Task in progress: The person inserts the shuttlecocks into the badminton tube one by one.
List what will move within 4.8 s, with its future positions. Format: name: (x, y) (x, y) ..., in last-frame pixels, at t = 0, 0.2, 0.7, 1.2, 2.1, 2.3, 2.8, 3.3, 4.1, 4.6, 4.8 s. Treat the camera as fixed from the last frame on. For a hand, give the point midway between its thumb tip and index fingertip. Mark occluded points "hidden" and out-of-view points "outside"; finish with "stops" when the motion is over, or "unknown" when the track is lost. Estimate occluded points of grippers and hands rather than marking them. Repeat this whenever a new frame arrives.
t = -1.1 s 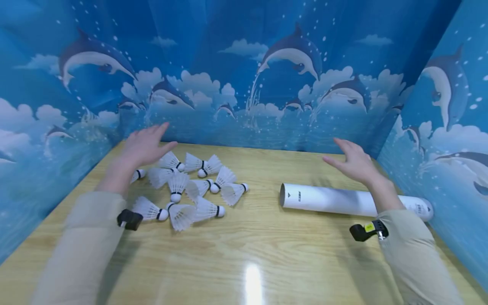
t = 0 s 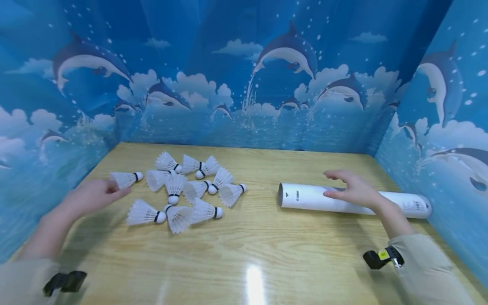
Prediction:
white badminton tube: (349, 202) (349, 202) (349, 201) (350, 200) (351, 197) (350, 194) (344, 190) (335, 185) (329, 185) stops
white feather shuttlecock: (146, 213) (146, 213) (145, 215) (143, 209) (167, 179) (175, 174) (199, 167) (220, 162) (255, 165) (259, 165) (259, 164)
left hand: (123, 197) (124, 207) (137, 210) (137, 204) (159, 174) (167, 172) (190, 165) (212, 161) (248, 165) (257, 167) (257, 169)
right hand: (324, 183) (319, 188) (313, 195) (313, 197) (316, 190) (315, 186) (310, 179) (301, 177) (294, 177) stops

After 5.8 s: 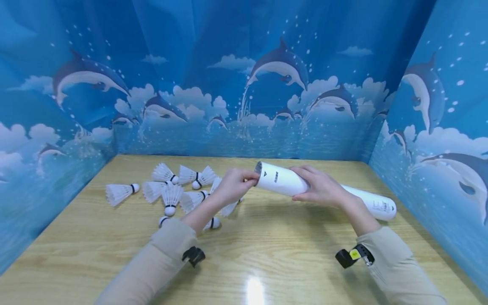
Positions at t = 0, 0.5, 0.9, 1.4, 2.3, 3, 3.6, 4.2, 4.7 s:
white feather shuttlecock: (208, 224) (208, 224) (208, 224) (208, 224) (208, 224) (204, 222) (205, 215) (217, 200) (230, 187)
left hand: (260, 180) (256, 180) (236, 181) (211, 185) (190, 210) (199, 214) (203, 208) (213, 194) (226, 183)

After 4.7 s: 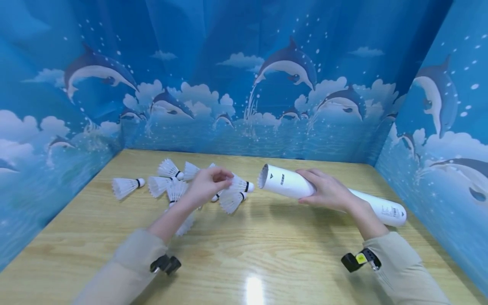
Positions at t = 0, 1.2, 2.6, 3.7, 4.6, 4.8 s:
white feather shuttlecock: (238, 185) (254, 182) (255, 182) hidden (255, 180) (256, 180)
left hand: (232, 180) (252, 177) (255, 184) (250, 188) (227, 192) (230, 195)

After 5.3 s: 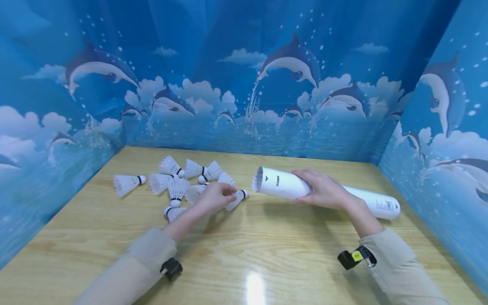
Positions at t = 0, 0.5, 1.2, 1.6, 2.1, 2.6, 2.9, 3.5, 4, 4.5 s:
white feather shuttlecock: (236, 198) (234, 199) (236, 193) (239, 184) (243, 178) (251, 176) (252, 178) stops
left hand: (235, 195) (234, 193) (230, 187) (233, 179) (236, 172) (246, 173) (250, 176) (250, 175) (249, 178) (253, 180)

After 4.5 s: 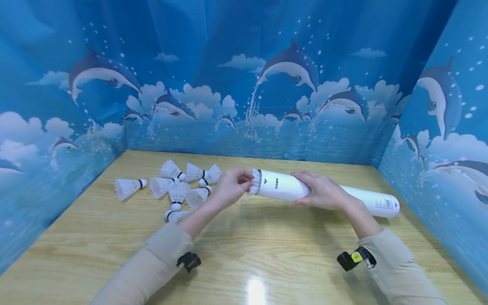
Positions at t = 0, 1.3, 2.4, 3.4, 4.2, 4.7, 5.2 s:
left hand: (252, 183) (260, 185) (229, 175) (185, 200) (184, 214) (180, 215) (175, 205)

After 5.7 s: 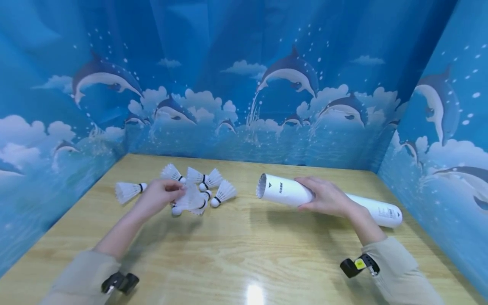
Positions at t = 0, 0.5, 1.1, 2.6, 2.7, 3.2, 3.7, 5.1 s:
white feather shuttlecock: (191, 197) (211, 187) (232, 187) (254, 185) stops
left hand: (184, 190) (204, 182) (224, 182) (248, 184) (249, 185) (254, 186) (257, 187) (211, 184)

